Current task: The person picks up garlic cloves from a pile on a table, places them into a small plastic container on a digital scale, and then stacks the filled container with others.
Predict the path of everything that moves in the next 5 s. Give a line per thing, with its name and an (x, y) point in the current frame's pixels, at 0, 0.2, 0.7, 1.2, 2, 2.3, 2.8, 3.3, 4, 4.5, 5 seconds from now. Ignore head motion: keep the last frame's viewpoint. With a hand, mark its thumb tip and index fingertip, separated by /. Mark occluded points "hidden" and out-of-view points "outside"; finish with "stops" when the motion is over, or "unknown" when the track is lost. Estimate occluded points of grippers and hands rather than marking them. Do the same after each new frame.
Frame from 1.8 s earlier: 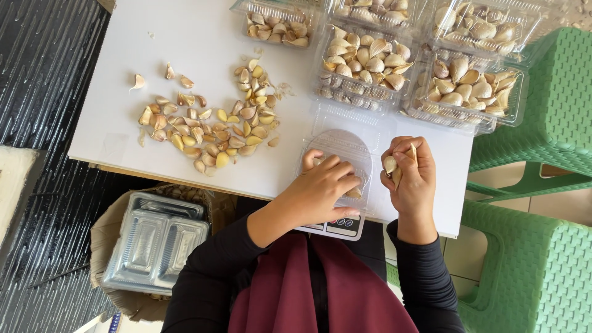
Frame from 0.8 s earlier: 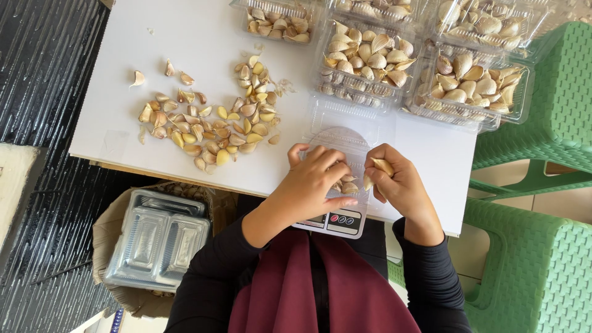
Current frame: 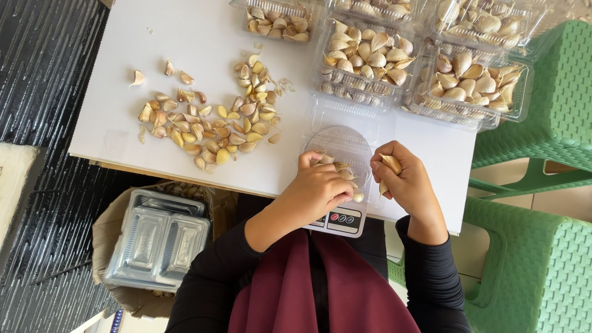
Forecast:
handful of garlic cloves: (388, 167) (390, 167) (383, 166) (382, 167) (388, 172) (382, 176) (402, 169) (404, 163) (396, 169) (387, 181) (389, 172)
left hand: (350, 194)/(346, 195) (350, 188)/(347, 189) (346, 176)/(345, 174) (348, 178)/(347, 176) (355, 183)/(355, 174) (363, 175)/(361, 165) (353, 168)/(348, 169) (352, 166)/(354, 161) (360, 176)/(360, 173) (360, 184)/(362, 177) (361, 187)/(361, 184)
right hand: (375, 164)/(373, 161) (377, 162)/(375, 162) (371, 159)/(375, 162) (368, 161)/(374, 162) (376, 175)/(376, 164) (367, 177)/(366, 170) (385, 176)/(385, 163) (397, 166)/(389, 145) (390, 172)/(384, 159) (371, 186)/(379, 174) (395, 167)/(381, 169)

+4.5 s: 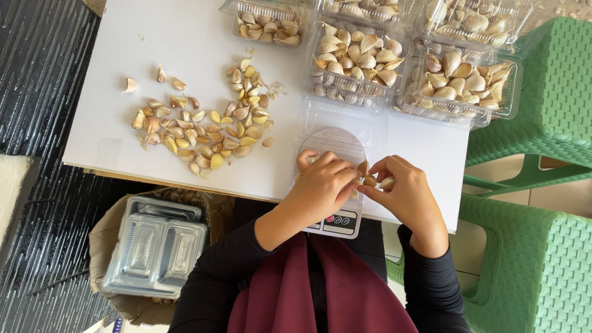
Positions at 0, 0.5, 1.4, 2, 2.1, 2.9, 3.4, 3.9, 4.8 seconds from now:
handful of garlic cloves: (381, 182) (382, 173) (360, 174) (355, 180) (355, 180) hidden hidden hidden hidden
left hand: (354, 186)/(356, 179) (355, 188)/(355, 186) (338, 180)/(338, 175) (343, 179)/(345, 172) (342, 180)/(343, 173) (324, 169)/(327, 171) (323, 171)/(324, 169) (320, 170)/(324, 166) (330, 183)/(332, 177)
right hand: (365, 188)/(373, 175) (388, 168)/(375, 170) (358, 176)/(363, 165) (394, 175)/(389, 147) (387, 183)/(386, 150) (357, 177)/(347, 165) (352, 175)/(339, 162) (341, 172)/(336, 167) (352, 176)/(348, 171)

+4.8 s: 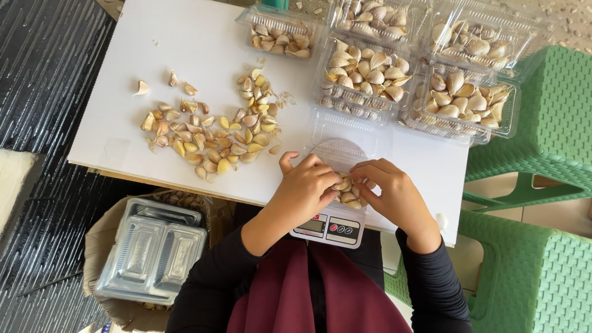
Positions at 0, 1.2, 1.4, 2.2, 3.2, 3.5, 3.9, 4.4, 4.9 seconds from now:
handful of garlic cloves: hidden hidden (247, 116) (247, 116) (205, 125) (207, 129) (205, 127) (215, 125) (214, 108)
left hand: (335, 192)/(336, 186) (340, 183)/(338, 176) (339, 183)/(338, 178) (199, 140)/(198, 131) (171, 137)/(173, 117) (162, 138)/(167, 113) (158, 142)/(167, 117) stops
right hand: (357, 186)/(353, 181) (357, 184)/(353, 177) (353, 183)/(350, 178) (247, 134)/(224, 78) (212, 160)/(176, 118) (207, 152)/(182, 125) (200, 145)/(187, 125) (209, 135)/(200, 125) (211, 113)/(204, 111)

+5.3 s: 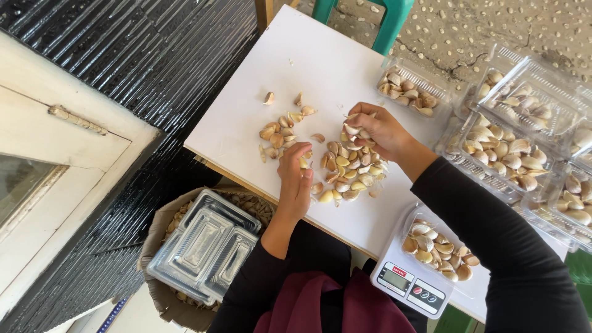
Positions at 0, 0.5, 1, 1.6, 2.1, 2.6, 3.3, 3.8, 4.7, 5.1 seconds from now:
handful of garlic cloves: (357, 130) (432, 203) (483, 254) (456, 244) (493, 261) (500, 264) (497, 265) (483, 265) (504, 276) (505, 276)
left hand: (307, 170)/(311, 147) (330, 180)/(333, 161) (379, 215)/(381, 206) (454, 266)/(455, 262) (449, 265)/(457, 264) (449, 260)/(448, 259) (447, 262)/(450, 261) (452, 276)/(453, 265) (451, 271)/(458, 267) (449, 266)/(456, 266)
right hand: (347, 122)/(346, 122) (421, 185)/(416, 191) (468, 253)/(469, 248) (451, 241)/(460, 242) (479, 254)/(480, 253) (484, 255)/(483, 255) (485, 256)/(482, 249) (472, 264)/(480, 252) (482, 271)/(498, 264) (482, 270)/(499, 265)

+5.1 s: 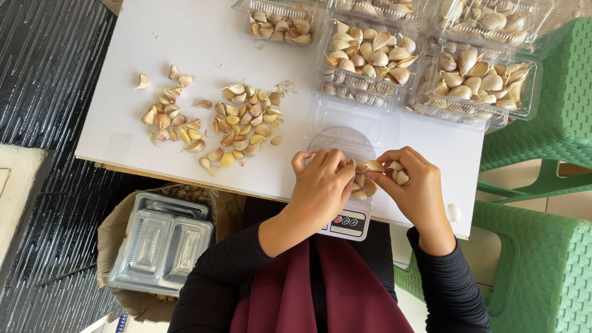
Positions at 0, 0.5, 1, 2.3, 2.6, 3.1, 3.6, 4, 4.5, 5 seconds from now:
handful of garlic cloves: (396, 172) (385, 167) (367, 167) (392, 160) (385, 164) (379, 169) (381, 170) (375, 174) (378, 176) (374, 174)
left hand: (346, 182)/(347, 179) (334, 172)/(336, 167) (334, 174)/(335, 159) (320, 171)/(322, 163) (321, 170)/(323, 162) (323, 171)/(324, 163) (324, 171)/(326, 164) stops
right hand: (370, 173)/(382, 163) (365, 163)/(375, 154) (353, 164)/(356, 152) (396, 138)/(378, 139) (393, 144)/(367, 143) (375, 165)/(364, 162) (367, 168)/(364, 157) (362, 170)/(360, 157) (361, 173)/(359, 164) (357, 170)/(355, 161)

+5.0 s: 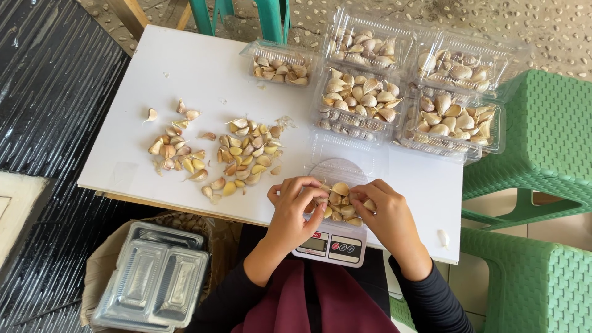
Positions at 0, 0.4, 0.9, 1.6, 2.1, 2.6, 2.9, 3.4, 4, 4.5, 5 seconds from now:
handful of garlic cloves: (369, 203) (392, 198) (387, 193) (371, 192) (357, 196) (386, 190) (387, 191) (407, 189) (380, 198) (373, 203) (365, 208)
left hand: (325, 204)/(326, 198) (328, 204)/(335, 192) (330, 204)/(337, 194) (342, 217)/(351, 202) (351, 212)/(359, 207) (334, 212)/(335, 208) (332, 208)/(334, 208) (334, 206)/(337, 207) (354, 211)/(352, 210) (351, 210)/(350, 208) (347, 209)/(347, 208)
right hand: (354, 200)/(352, 192) (399, 177)/(384, 184) (402, 181)/(380, 173) (366, 215)/(371, 176) (357, 213)/(352, 187) (384, 189)/(386, 176) (386, 191)/(386, 179) (403, 183)/(403, 176) (378, 199)/(369, 185) (373, 208)/(371, 198) (370, 217)/(364, 204)

